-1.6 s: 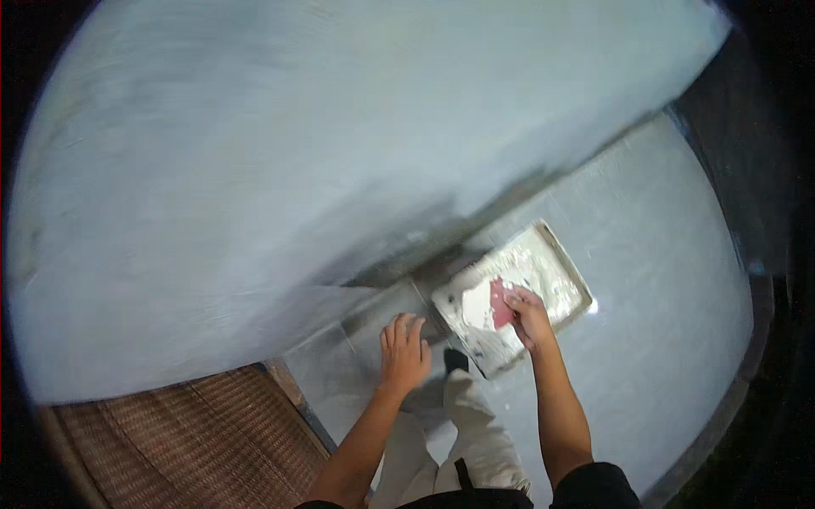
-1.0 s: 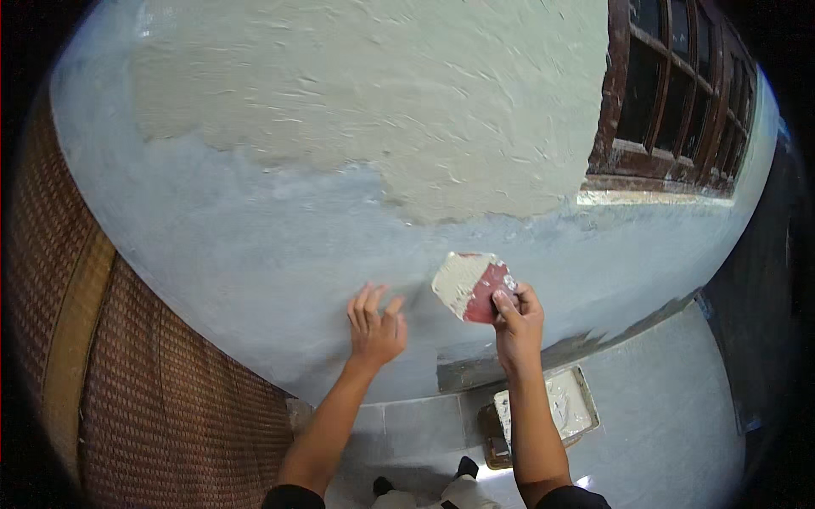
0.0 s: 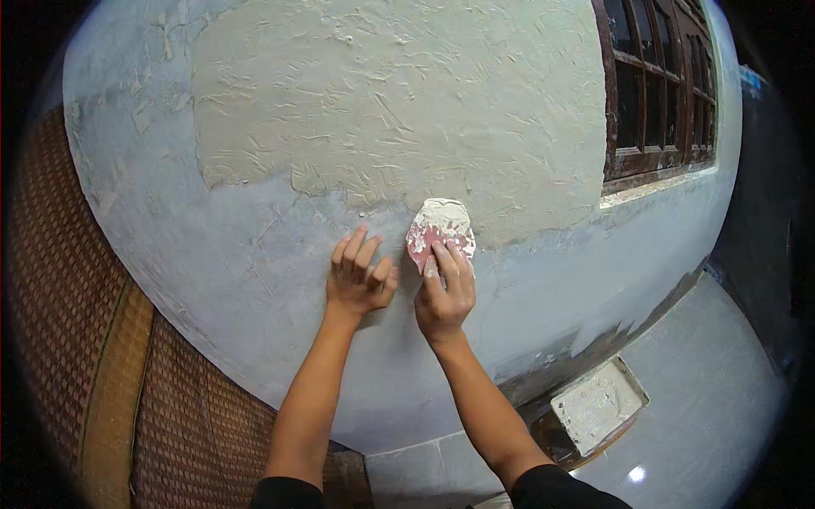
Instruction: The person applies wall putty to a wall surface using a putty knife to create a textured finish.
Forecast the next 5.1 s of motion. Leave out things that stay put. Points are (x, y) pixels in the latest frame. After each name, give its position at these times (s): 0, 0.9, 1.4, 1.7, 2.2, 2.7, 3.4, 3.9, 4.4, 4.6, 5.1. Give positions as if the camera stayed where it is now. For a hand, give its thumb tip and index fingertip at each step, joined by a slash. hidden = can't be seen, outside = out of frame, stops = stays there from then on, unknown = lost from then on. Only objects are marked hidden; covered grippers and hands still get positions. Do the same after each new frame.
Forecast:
red putty knife: (441, 235) (458, 271) (470, 202) (479, 204) (514, 189) (478, 203) (515, 186) (512, 189) (518, 200) (496, 203) (529, 196)
left hand: (391, 269)/(387, 260) (390, 273)/(381, 262) (415, 255)/(405, 243) stops
right hand: (432, 267)/(431, 261) (477, 296)/(476, 287) (503, 201)/(501, 173) (513, 198)/(511, 169) (532, 187)/(533, 163) (508, 201)/(513, 176) (539, 185)/(542, 164) (539, 186)/(544, 164) (535, 201)/(542, 184) (531, 203)/(538, 182) (547, 193)/(553, 174)

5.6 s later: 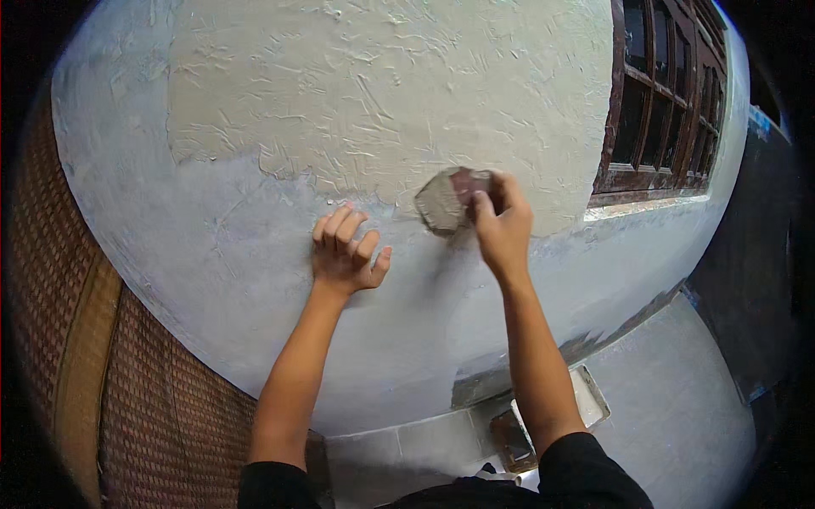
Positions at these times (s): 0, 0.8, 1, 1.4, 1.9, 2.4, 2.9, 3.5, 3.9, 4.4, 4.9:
red putty knife: (453, 199) (504, 177) (473, 184) (502, 185) (475, 188) (474, 190) (495, 175) (468, 187) (440, 196) (488, 152) (438, 176)
right hand: (485, 196)/(491, 177) (518, 175)/(522, 158) (502, 182)/(505, 165) (516, 186)/(521, 168) (500, 185)/(504, 168) (501, 185)/(504, 172) (509, 173)/(512, 158) (495, 180)/(496, 164) (470, 187)/(472, 173) (503, 148)/(500, 135) (470, 154)/(460, 139)

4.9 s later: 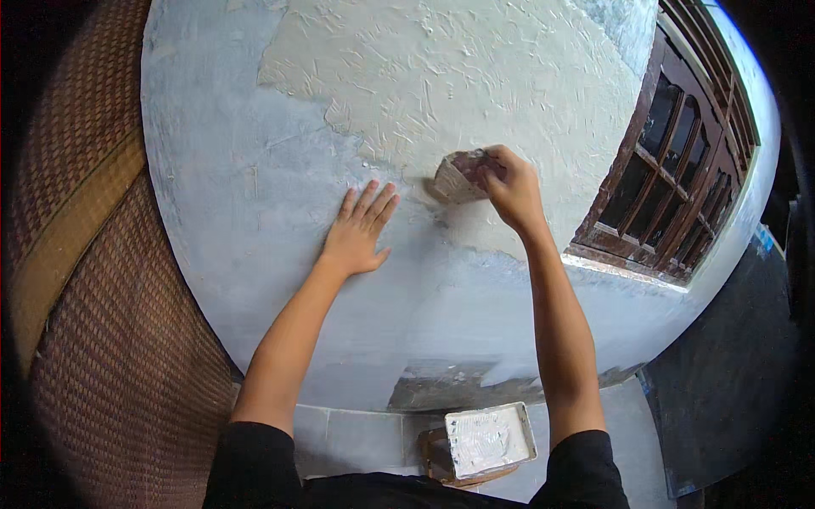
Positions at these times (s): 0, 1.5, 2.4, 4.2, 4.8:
red putty knife: (463, 176) (521, 372) (496, 380) (456, 383) (460, 332)
left hand: (389, 252)/(396, 197) (444, 379)/(453, 374) (441, 412)/(450, 404) (419, 405)/(425, 393) (394, 345)/(407, 330)
right hand: (494, 167)/(490, 154) (529, 373)/(531, 373) (502, 382)/(503, 381) (467, 384)/(464, 381) (470, 341)/(471, 336)

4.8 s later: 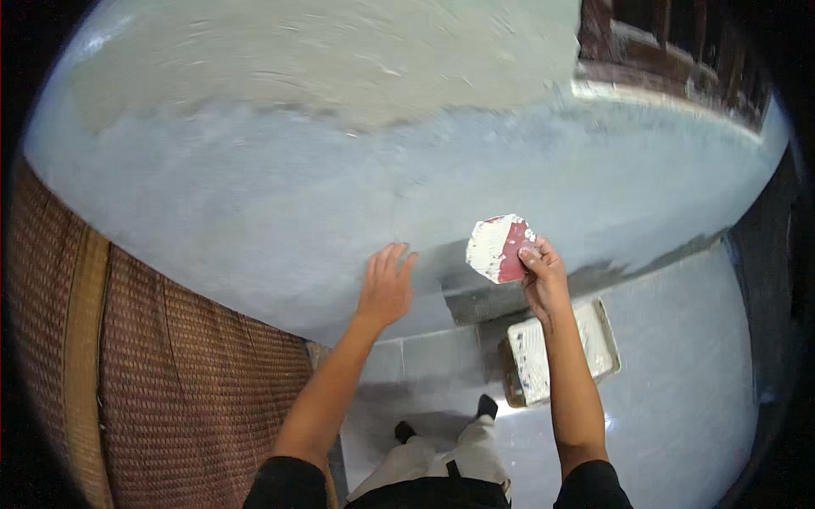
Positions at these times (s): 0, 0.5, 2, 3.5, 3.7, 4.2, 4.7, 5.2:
red putty knife: (502, 248) (565, 296) (452, 247) (568, 193) (524, 183) (564, 221) (539, 204) (558, 207)
left hand: (407, 291)/(417, 265) (426, 279)/(435, 256) (385, 204)/(366, 183) (396, 191)/(337, 164) (393, 191)/(338, 160) (392, 192)/(339, 162) (387, 195)/(332, 162) (382, 194)/(326, 163)
right hand: (522, 261)/(524, 249) (570, 328)/(576, 331) (430, 275)/(432, 277) (599, 207)/(620, 178) (579, 195)/(595, 165) (585, 231)/(601, 213) (572, 225)/(595, 202) (597, 222)/(616, 195)

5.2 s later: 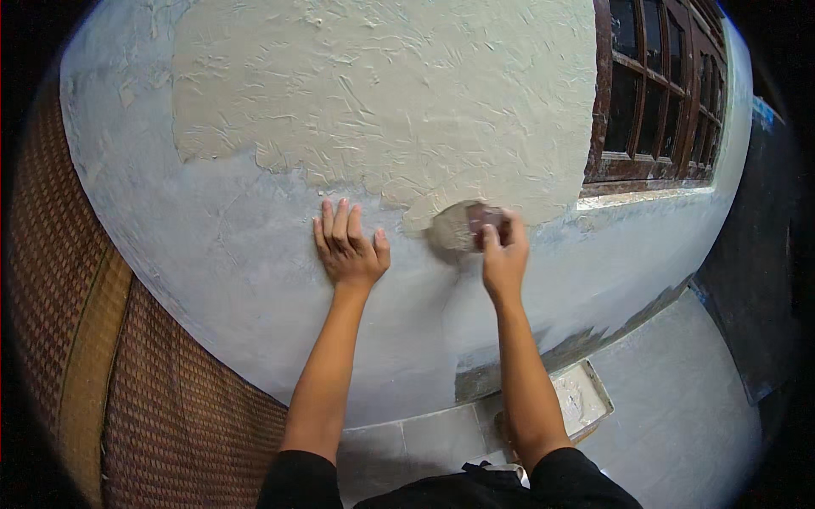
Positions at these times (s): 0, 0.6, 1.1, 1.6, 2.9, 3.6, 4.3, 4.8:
red putty knife: (467, 227) (477, 224) (435, 221) (412, 183) (410, 197) (451, 204) (447, 205) (468, 226)
right hand: (489, 227)/(496, 212) (495, 222)/(502, 209) (462, 213)/(462, 197) (439, 178)/(421, 166) (445, 184)/(420, 172) (485, 190)/(481, 178) (481, 198)/(482, 186) (484, 230)/(490, 219)

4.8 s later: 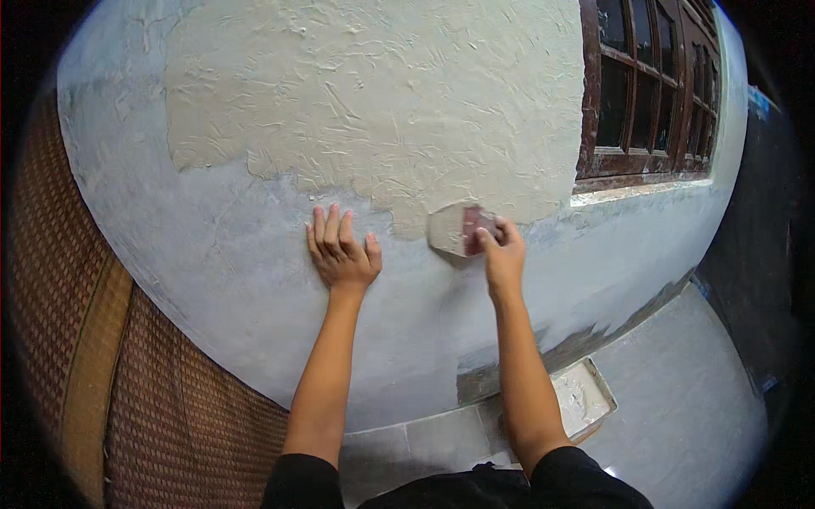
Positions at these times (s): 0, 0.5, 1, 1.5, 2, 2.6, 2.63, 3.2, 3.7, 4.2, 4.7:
red putty knife: (462, 229) (499, 225) (519, 191) (524, 179) (542, 178) (475, 199) (468, 201) (524, 197) (549, 197) (542, 185) (506, 187)
right hand: (478, 233)/(484, 222) (508, 229)/(516, 218) (530, 190)/(535, 179) (535, 180)/(539, 171) (552, 179)/(557, 168) (508, 198)/(512, 187) (500, 199)/(504, 188) (535, 197)/(540, 187) (555, 197)/(558, 189) (556, 185)/(561, 175) (534, 184)/(537, 172)

